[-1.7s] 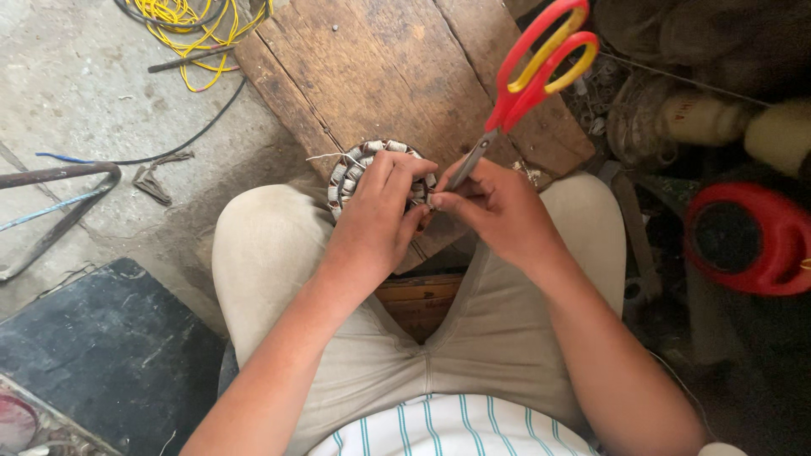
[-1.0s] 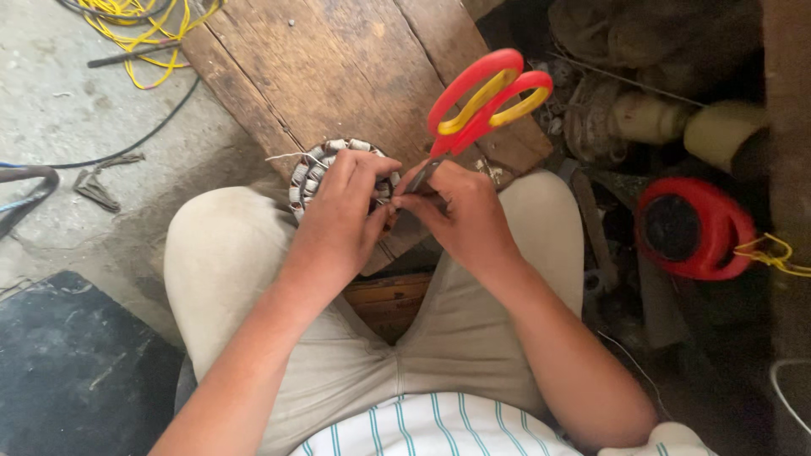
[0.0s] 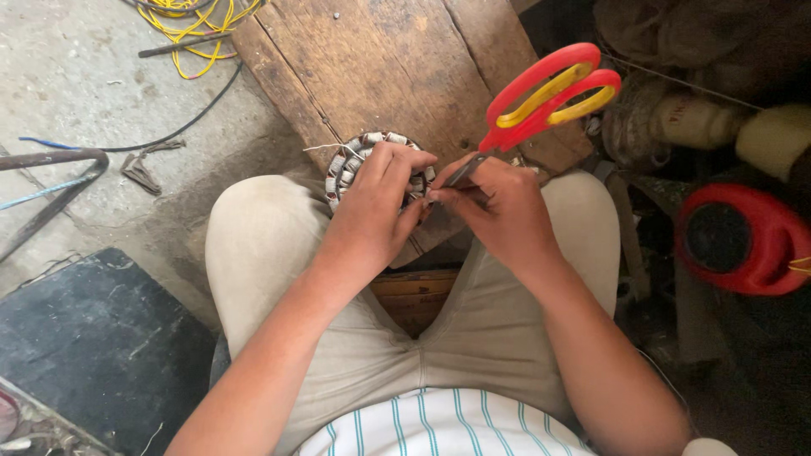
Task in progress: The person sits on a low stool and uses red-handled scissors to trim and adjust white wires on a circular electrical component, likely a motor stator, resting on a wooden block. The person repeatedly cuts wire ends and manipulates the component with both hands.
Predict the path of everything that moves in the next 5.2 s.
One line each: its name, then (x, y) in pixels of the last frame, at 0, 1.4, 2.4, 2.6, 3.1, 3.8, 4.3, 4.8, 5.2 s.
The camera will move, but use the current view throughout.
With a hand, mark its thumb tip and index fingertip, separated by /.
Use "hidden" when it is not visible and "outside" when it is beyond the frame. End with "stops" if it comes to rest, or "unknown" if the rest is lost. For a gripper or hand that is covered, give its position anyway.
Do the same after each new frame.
red and yellow handled scissors: (513, 129) (505, 95) (483, 88) (481, 90) (481, 89) (473, 102) (476, 79) (477, 98) (474, 92)
right hand: (436, 194)/(439, 184) (436, 185)/(436, 179) (438, 171)/(432, 168) (437, 169)/(431, 165) (435, 168)/(431, 167) (432, 174)/(434, 167) (436, 164)/(432, 167) (431, 177)/(435, 173) (432, 176)/(436, 172)

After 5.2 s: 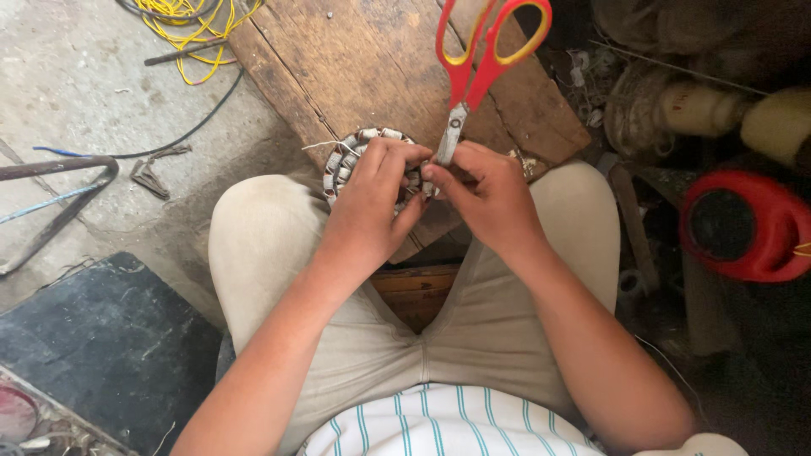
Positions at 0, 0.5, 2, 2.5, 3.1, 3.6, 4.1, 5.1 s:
red and yellow handled scissors: (469, 86) (463, 86) (471, 95) (460, 109) (470, 80) (463, 91) (474, 82) (470, 94)

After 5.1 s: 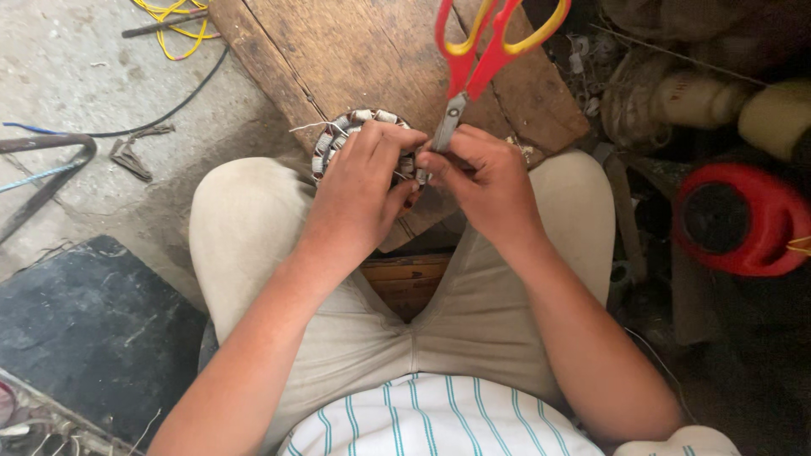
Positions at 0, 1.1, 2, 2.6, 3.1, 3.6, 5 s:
red and yellow handled scissors: (469, 79) (477, 61) (463, 82) (468, 71) stops
round motor stator with white insulation: (367, 157) (371, 160) (375, 158) (391, 163) (390, 158) (382, 156) (379, 154)
white string-like wire: (324, 123) (324, 123) (324, 123) (383, 153) (357, 149) (312, 71) (335, 50)
left hand: (413, 191)/(418, 138) (413, 190)/(419, 140) (399, 187)/(391, 181) (376, 103)/(361, 166) (307, 91)/(322, 157) (220, 54)/(238, 50) (421, 175)/(420, 164)
right hand: (427, 162)/(427, 155) (432, 142)/(426, 158) (456, 161)/(488, 165) (404, 221)/(442, 85) (409, 223)/(417, 98) (424, 197)/(429, 112) (459, 132)/(471, 128)

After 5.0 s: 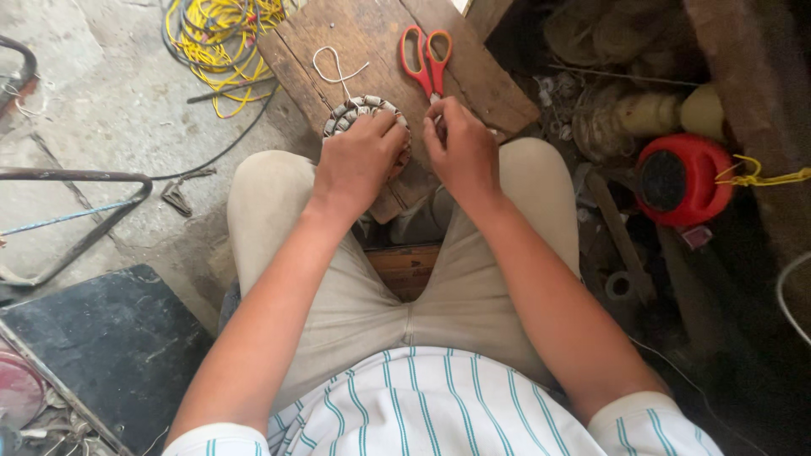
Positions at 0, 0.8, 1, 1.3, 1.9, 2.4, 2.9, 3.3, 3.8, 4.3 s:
left hand: (398, 152)/(396, 141) (409, 160)/(400, 148) (404, 179)/(391, 146) (397, 196)/(367, 117) (396, 192)/(360, 112) (397, 189)/(360, 109) (398, 191)/(358, 111) (394, 200)/(359, 110) (350, 196)/(353, 161) (360, 195)/(354, 137)
right hand: (426, 123)/(434, 119) (420, 152)/(424, 146) (415, 161)/(422, 153) (415, 166)/(417, 151) (414, 163)/(402, 145) (408, 155)/(405, 143) (409, 157)/(406, 142) (412, 150)/(414, 141) (391, 163)/(389, 148) (372, 199)/(362, 188)

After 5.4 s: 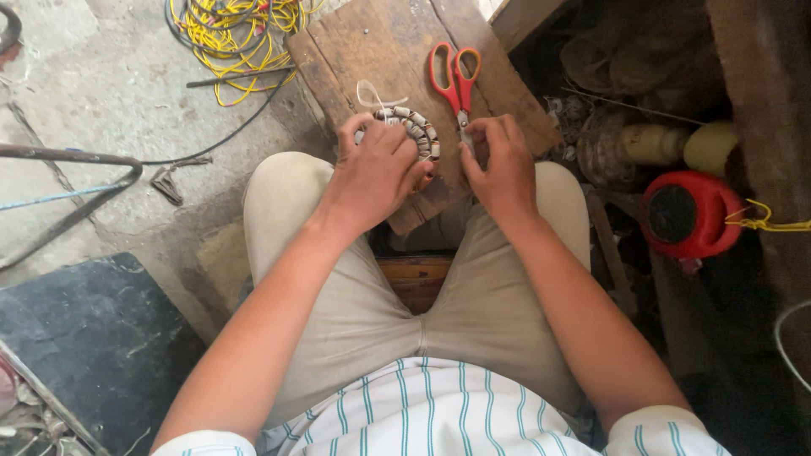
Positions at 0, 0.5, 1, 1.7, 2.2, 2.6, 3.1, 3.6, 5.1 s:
red and yellow handled scissors: (460, 103) (460, 103) (460, 103) (502, 117) (500, 166) (478, 175) (475, 176) (474, 223) (439, 249)
white string-like wire: (379, 103) (428, 227) (300, 175) (336, 149) stops
left hand: (426, 165)/(409, 158) (478, 312)/(448, 313) (257, 242)/(251, 263) (431, 184)/(429, 178) (443, 168)/(444, 163) (445, 159)/(448, 156) (445, 152)/(438, 145) (427, 176)/(421, 134) (419, 193)/(431, 109)
right hand: (465, 146)/(472, 132) (463, 156)/(466, 148) (474, 160)/(481, 138) (572, 105)/(579, 97) (536, 99)/(536, 90) (506, 116)/(509, 108) (511, 119)/(511, 112) (450, 172)/(446, 173) (440, 160)/(442, 161)

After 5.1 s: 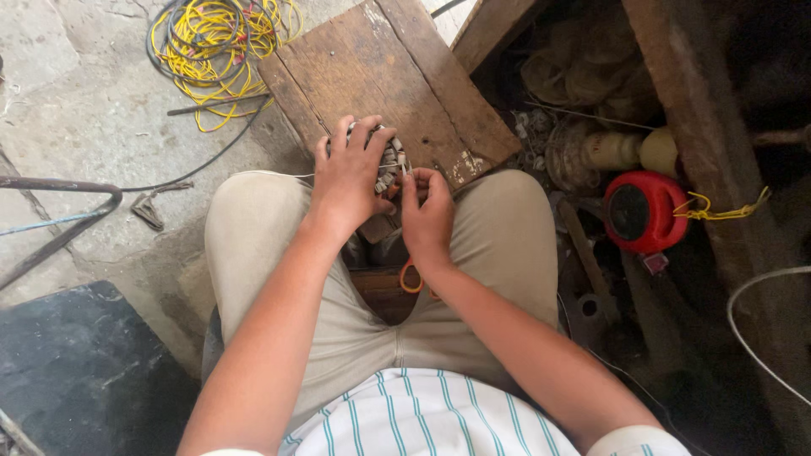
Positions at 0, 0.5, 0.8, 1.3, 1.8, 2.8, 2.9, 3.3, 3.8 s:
red and yellow handled scissors: (413, 263) (403, 252) (402, 254) (407, 253) (403, 252) (402, 251) (405, 253) (443, 256) (424, 229)
left hand: (388, 210)/(390, 131) (388, 204)/(384, 130) (384, 203)/(382, 129) (383, 205)/(382, 129) (384, 203)/(382, 127) (391, 194)/(382, 126) (390, 196)/(383, 128) (393, 189)/(383, 126) (390, 207)/(385, 125)
right hand: (405, 177)/(408, 178) (403, 179)/(402, 180) (401, 178)/(401, 181) (402, 179)/(402, 181) (402, 179)/(402, 180) (407, 169)/(407, 172) (406, 169)/(408, 171) (401, 175)/(408, 167) (409, 241)/(438, 182)

